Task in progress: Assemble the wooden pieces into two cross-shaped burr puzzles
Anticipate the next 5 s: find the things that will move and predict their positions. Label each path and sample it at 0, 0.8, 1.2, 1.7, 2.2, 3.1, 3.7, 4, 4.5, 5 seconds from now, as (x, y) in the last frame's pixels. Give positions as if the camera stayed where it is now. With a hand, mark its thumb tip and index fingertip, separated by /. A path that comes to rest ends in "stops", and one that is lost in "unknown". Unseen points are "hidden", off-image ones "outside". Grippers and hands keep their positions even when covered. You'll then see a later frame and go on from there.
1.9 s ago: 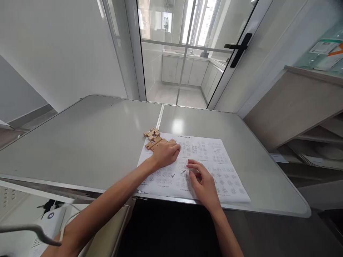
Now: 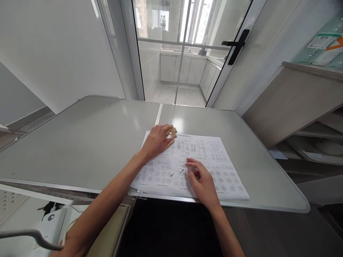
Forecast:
light wooden notched bar: hidden (184, 150) (183, 152) (182, 153) (181, 155) (179, 158) (179, 155) (181, 153) (180, 153) (182, 142)
light wooden bar with narrow notch: hidden (187, 153) (186, 155) (184, 157) stops
light wooden notched bar: hidden (186, 156) (186, 158) (185, 161) (186, 163) (184, 166) (183, 167) (183, 168) (181, 170) (181, 170)
left hand: (173, 138)/(173, 128) (187, 161)/(189, 151) (188, 163)/(188, 152) (188, 166)/(189, 151) (187, 171)/(189, 151) (173, 166)/(188, 155) (177, 161)/(188, 154) (178, 158)/(187, 151) (181, 155)/(180, 151) (183, 144)/(181, 143)

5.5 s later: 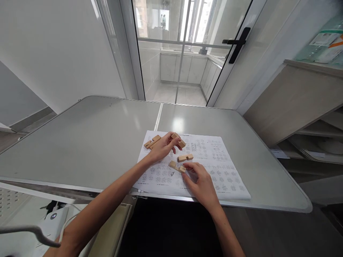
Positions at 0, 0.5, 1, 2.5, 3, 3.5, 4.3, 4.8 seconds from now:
light wooden notched bar: (178, 140) (178, 141) (180, 145) (188, 154) (191, 160) (189, 161) (187, 164) (188, 164)
light wooden notched bar: (177, 167) (177, 168) (190, 159) stops
left hand: (181, 138)/(180, 141) (180, 140)/(182, 134) (185, 144)/(188, 145) (189, 166)/(197, 157) (189, 171)/(195, 168) (191, 162)/(193, 162) (190, 166)/(192, 158) (191, 165)/(190, 159)
right hand: (184, 173)/(182, 167) (185, 172)/(184, 168) (194, 165)/(193, 162) (195, 164)/(195, 163) (195, 165)/(195, 164) (194, 166)/(193, 166) (195, 166)/(193, 167) (196, 164)/(191, 165)

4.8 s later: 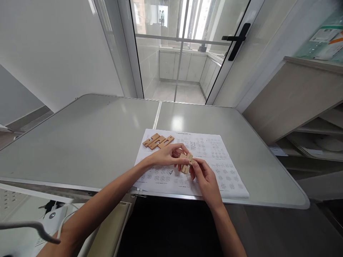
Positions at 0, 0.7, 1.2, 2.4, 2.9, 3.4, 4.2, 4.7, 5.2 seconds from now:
light wooden notched bar: (187, 163) (188, 163) (189, 163) (188, 162) (183, 142) (183, 143) (187, 149) (194, 160) (194, 161)
light wooden bar with narrow notch: (181, 156) (181, 156) (181, 156) (181, 156) (181, 156) (186, 164) (196, 160) (201, 164) (199, 163)
light wooden notched bar: (187, 159) (189, 160) (189, 160) (188, 159) (183, 141) (183, 142) (187, 146) (195, 156) (195, 158)
left hand: (190, 163)/(188, 158) (189, 175)/(192, 159) (189, 176)/(191, 160) (190, 173)/(190, 158) (187, 150)/(182, 141) (187, 151)/(183, 142) (192, 162)/(187, 144) (197, 175)/(195, 153) (197, 176)/(196, 155)
right hand: (194, 162)/(189, 163) (197, 162)/(191, 163) (196, 162)/(191, 165) (199, 161)/(195, 161) (183, 168)/(187, 151) (181, 169)/(183, 163) (201, 162)/(197, 155) (208, 160)/(195, 158) (204, 162)/(198, 156)

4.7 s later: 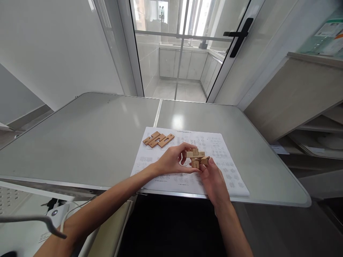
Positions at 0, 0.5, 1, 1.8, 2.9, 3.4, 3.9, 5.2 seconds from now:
light wooden notched bar: (195, 158) (195, 159) (196, 160) (196, 161) (218, 138) (220, 142) stops
light wooden bar with narrow notch: (202, 162) (200, 162) (198, 162) (197, 165) (218, 140) stops
light wooden notched bar: (196, 154) (196, 157) (196, 157) (195, 163) (218, 139) (219, 142) stops
flat brown wooden piece with side notch: (151, 138) (151, 138) (151, 138) (151, 138) (151, 138) (151, 138) (151, 138) (166, 150)
flat brown wooden piece with notched slot: (157, 141) (157, 141) (157, 141) (157, 141) (157, 141) (157, 141) (157, 141) (171, 154)
flat brown wooden piece with closed slot: (166, 141) (166, 141) (166, 141) (166, 141) (166, 141) (166, 141) (166, 141) (180, 157)
left hand: (198, 173)/(196, 152) (198, 174)/(197, 153) (198, 175)/(197, 154) (198, 176)/(199, 157) (191, 167)/(187, 168) (189, 167)/(186, 168) (186, 163)/(184, 165) (172, 170)/(176, 160)
right hand: (209, 158)/(196, 156) (204, 160)/(198, 154) (206, 158)/(197, 153) (206, 160)/(198, 161) (224, 135)/(224, 140) (225, 139)/(228, 141) (201, 160)/(199, 161) (194, 165)/(193, 168)

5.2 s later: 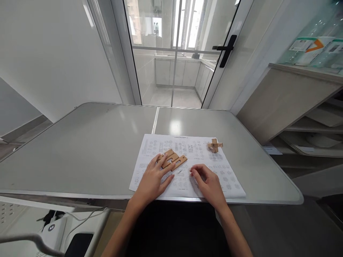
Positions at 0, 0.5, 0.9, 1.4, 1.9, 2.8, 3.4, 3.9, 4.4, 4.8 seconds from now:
flat brown wooden piece with side notch: (165, 156) (165, 155) (172, 163) (173, 169) (173, 170) (171, 166) stops
flat brown wooden piece with notched slot: (170, 160) (170, 160) (176, 167) (180, 172) (181, 173) (182, 174) (182, 174) (182, 174) (183, 174) (189, 169)
flat brown wooden piece with closed slot: (178, 162) (179, 162) (183, 171) (187, 176) (187, 177) (188, 177) (192, 182) (194, 190) (193, 191) (195, 187)
left hand: (172, 175)/(176, 165) (171, 175)/(175, 165) (173, 181)/(180, 175) (174, 180)/(177, 166) (174, 182)/(175, 163) (166, 171)/(169, 161) (168, 170)/(168, 166) (169, 166)/(167, 162) stops
right hand: (193, 169)/(191, 172) (193, 169)/(191, 173) (193, 169)/(191, 172) (194, 169)/(191, 172) (194, 169)/(192, 172) (184, 184)/(188, 163) (188, 183)/(191, 170) (195, 169)/(192, 169) (188, 172)/(190, 170) (192, 169)/(197, 167)

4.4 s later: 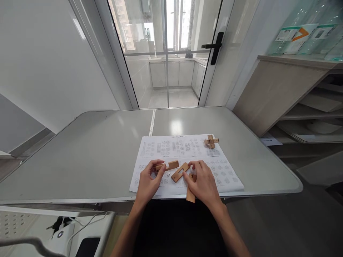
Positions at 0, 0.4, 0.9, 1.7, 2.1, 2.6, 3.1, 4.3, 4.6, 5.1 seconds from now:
flat brown wooden piece with side notch: (168, 166) (168, 166) (169, 168) (173, 173) (174, 172) (172, 171) (170, 172) (172, 172) stops
flat brown wooden piece with notched slot: (180, 172) (185, 167) stops
flat brown wooden piece with closed slot: (191, 188) (193, 184) (194, 187) (186, 177) (183, 178) (181, 175) (178, 175) stops
left hand: (166, 166)/(164, 164) (165, 166)/(164, 164) (167, 167)/(165, 166) (171, 170)/(169, 170) (170, 171)/(169, 168) (166, 172)/(169, 169) (163, 171)/(168, 168) (168, 163)/(173, 165) (168, 164)/(173, 168) (170, 162)/(174, 166)
right hand: (186, 171)/(188, 168) (189, 167)/(195, 164) (194, 172)/(191, 168) (195, 167)/(193, 167) (192, 172)/(188, 168) (192, 175)/(188, 169) (190, 180)/(185, 174) (190, 181)/(185, 176) (190, 182)/(185, 176) (189, 179)/(185, 174)

